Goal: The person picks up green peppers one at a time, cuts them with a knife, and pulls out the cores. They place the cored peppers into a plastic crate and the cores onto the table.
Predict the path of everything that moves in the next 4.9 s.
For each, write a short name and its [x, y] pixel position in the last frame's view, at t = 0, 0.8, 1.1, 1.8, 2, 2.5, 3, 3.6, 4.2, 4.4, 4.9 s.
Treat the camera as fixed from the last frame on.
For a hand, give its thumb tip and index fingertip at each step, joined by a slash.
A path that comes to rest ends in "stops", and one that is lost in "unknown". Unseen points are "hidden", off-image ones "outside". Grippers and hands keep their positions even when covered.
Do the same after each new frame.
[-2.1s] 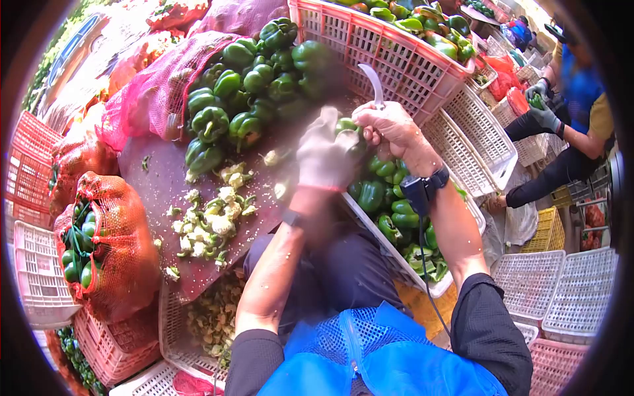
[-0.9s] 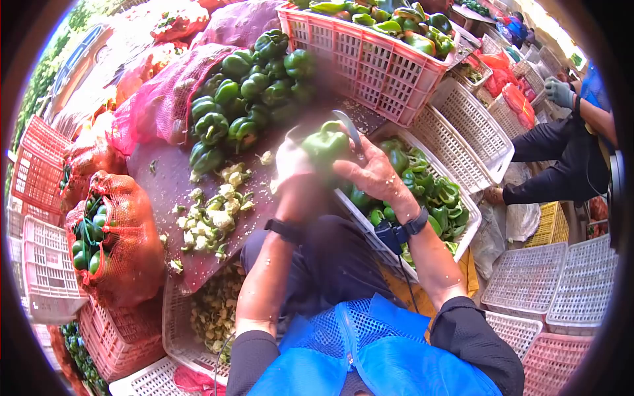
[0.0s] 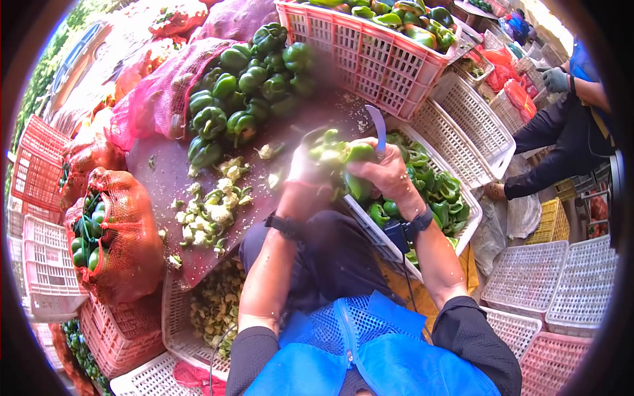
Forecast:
curved knife: [379, 131] [407, 164] [416, 177] [462, 179] [479, 176] [338, 117] [301, 39] [326, 88] [347, 156] [344, 163] [339, 176]
green pepper: [342, 158] [356, 161] [407, 189] [428, 203] [424, 213] hidden hidden hidden hidden hidden hidden
green pepper: [299, 56] [299, 56] [299, 56] [299, 56] [299, 56] [299, 56] [296, 56] [297, 88] [300, 130] [302, 132] [297, 136]
left hand: [344, 163]/[337, 137] [360, 148]/[359, 152] [399, 188]/[403, 175] [419, 211]/[420, 184] [423, 202]/[423, 191] [265, 166]/[265, 155] [224, 186]/[223, 173] [281, 106]/[276, 87] [302, 134]/[292, 121] [305, 140]/[293, 124] [292, 125]/[281, 114]
right hand: [351, 168]/[346, 148] [440, 194]/[451, 174] [407, 202]/[413, 169] [442, 187]/[451, 178] [450, 189]/[456, 177] [323, 142]/[327, 121] [292, 61]/[305, 35] [297, 104]/[316, 71] [314, 161]/[325, 134] [330, 157]/[341, 167] [348, 188]/[355, 189]

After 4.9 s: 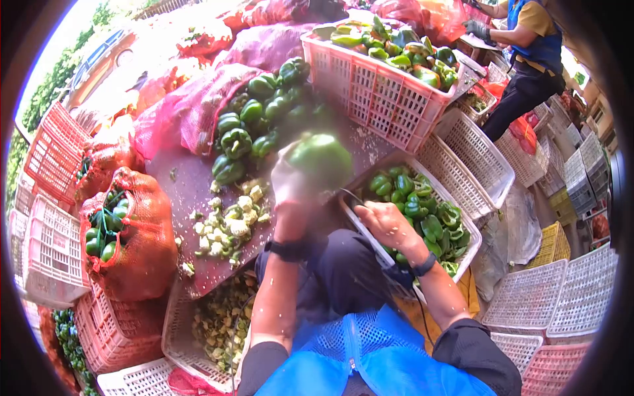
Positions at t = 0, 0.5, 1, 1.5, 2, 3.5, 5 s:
curved knife: [354, 198] [373, 172] [389, 173] [444, 189] hidden [442, 199] [430, 194]
green pepper: [320, 161] [348, 192] [347, 203] [307, 165] [327, 180] [404, 210] hidden
left hand: [318, 151]/[308, 141] [346, 193]/[346, 171] [349, 194]/[346, 179] [283, 151]/[309, 145] [303, 153]/[339, 157] [389, 179]/[407, 191] [352, 184]/[352, 174]
right hand: [360, 208]/[366, 211] [348, 216]/[348, 174] [365, 210]/[359, 192] [416, 205]/[417, 190] [466, 237]/[482, 215] [409, 212]/[424, 202] [406, 218]/[410, 197]

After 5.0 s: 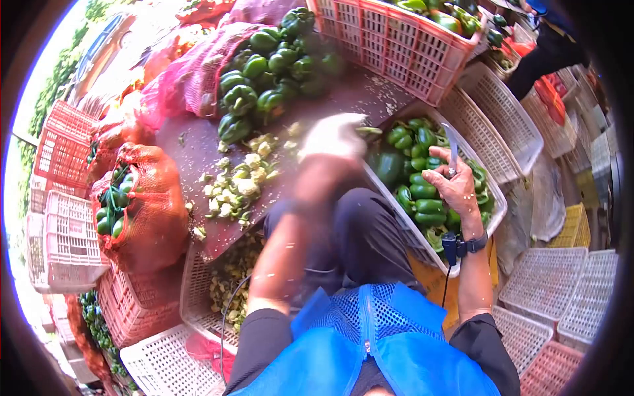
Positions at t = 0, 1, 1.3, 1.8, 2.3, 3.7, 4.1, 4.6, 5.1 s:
curved knife: [453, 150] hidden hidden [261, 76] hidden hidden hidden hidden hidden
green pepper: [239, 100] [240, 100] [238, 100] [260, 100] [296, 101] [359, 136] [378, 140] [371, 132] [407, 165]
left hand: [362, 136]/[363, 125] [236, 96]/[237, 98] [229, 103]/[228, 101] [260, 111]/[255, 92] [301, 119]/[294, 94] [348, 142]/[350, 117] [343, 115]/[355, 113] [358, 100]/[374, 106] [416, 151]/[418, 150]
right hand: [425, 176]/[430, 153] [251, 112]/[242, 85] [248, 109]/[240, 78] [265, 113]/[266, 87] [321, 116]/[318, 136] [364, 161]/[360, 119] [409, 152]/[406, 124] [452, 246]/[464, 214] [447, 248]/[454, 229]

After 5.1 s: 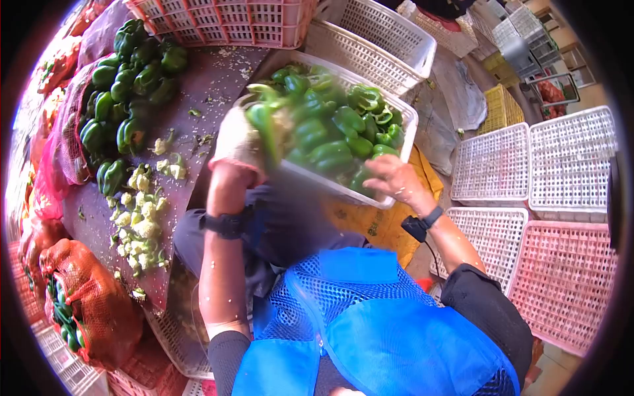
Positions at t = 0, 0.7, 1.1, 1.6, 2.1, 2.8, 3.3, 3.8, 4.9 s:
curved knife: hidden hidden hidden [406, 124] [438, 134] [233, 84] [175, 101] [135, 102] hidden
green pepper: [267, 127] [323, 159] [342, 142] [377, 129] [386, 128] hidden hidden hidden hidden
green pepper: [130, 136] [130, 136] [130, 136] [130, 136] [130, 136] [130, 136] [134, 122] [134, 127] [152, 205]
left hand: [271, 106]/[276, 103] [324, 165]/[323, 150] [342, 141]/[335, 120] [373, 137]/[370, 132] [392, 113]/[392, 111] [157, 131]/[157, 127] [129, 133]/[131, 120] [135, 151]/[125, 133] [148, 258]/[140, 246]
right hand: [367, 185]/[366, 162] [332, 170]/[326, 136] [348, 145]/[350, 123] [385, 128]/[388, 117] [410, 137]/[418, 127] [229, 115]/[221, 98] [178, 128]/[176, 115] [133, 140]/[129, 121] [147, 200]/[146, 200]

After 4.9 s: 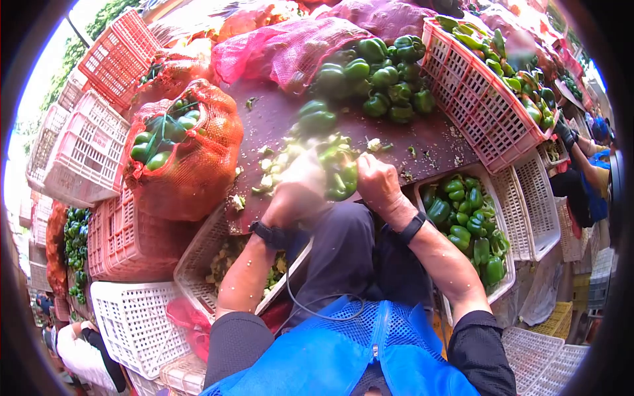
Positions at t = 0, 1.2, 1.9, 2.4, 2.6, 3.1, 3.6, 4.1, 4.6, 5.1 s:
curved knife: hidden [324, 162] [333, 158] [356, 164] [361, 165] [361, 174] [351, 167] [414, 179] [463, 190] [469, 205]
green pepper: [338, 172] [293, 178] [301, 177] [315, 183] [317, 181] [310, 187] [287, 177] [303, 174] [404, 191] [453, 194]
left hand: [300, 197]/[302, 183] [262, 160]/[280, 155] [304, 177]/[292, 156] [326, 185]/[314, 159] [321, 179]/[316, 150] [317, 193]/[318, 181] [286, 176]/[279, 150] [299, 156]/[307, 149] [403, 170]/[408, 167] [461, 194]/[458, 192]
right hand: [360, 171]/[362, 171] [322, 188]/[326, 187] [311, 188]/[311, 164] [328, 199]/[324, 182] [330, 198]/[325, 180] [326, 203]/[323, 178] [325, 202]/[322, 179] [462, 211]/[474, 192] [445, 220]/[455, 191] [453, 212]/[461, 194]

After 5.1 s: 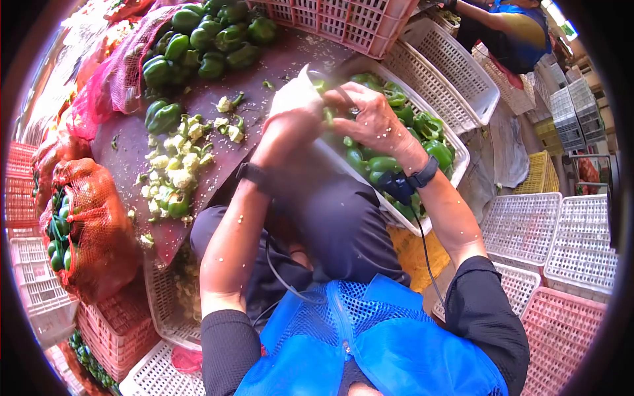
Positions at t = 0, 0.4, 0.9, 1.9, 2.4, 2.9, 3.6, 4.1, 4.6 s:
curved knife: [350, 105] [365, 114] [429, 111] [399, 89] [400, 70] [211, 87] [153, 192] [138, 238] [203, 108]
green pepper: [323, 104] [346, 101] [364, 85] hidden hidden hidden hidden hidden hidden
pile of pepper cores: [175, 168] [175, 168] [175, 168] [175, 168] [175, 168] [175, 168] [176, 174] [157, 276] [166, 293]
left hand: [327, 98]/[327, 98] [346, 116]/[342, 97] [359, 85]/[359, 74] [346, 111]/[345, 108] [338, 99]/[339, 92] [183, 139]/[174, 130] [158, 151]/[163, 141] [152, 288]/[149, 278] [173, 143]/[173, 134]
right hand: [327, 124]/[327, 99] [346, 126]/[346, 109] [407, 118]/[401, 114] [360, 124]/[361, 107] [360, 98]/[364, 84] [214, 127]/[208, 112] [204, 174]/[175, 135] [162, 243]/[140, 238] [216, 126]/[203, 111]

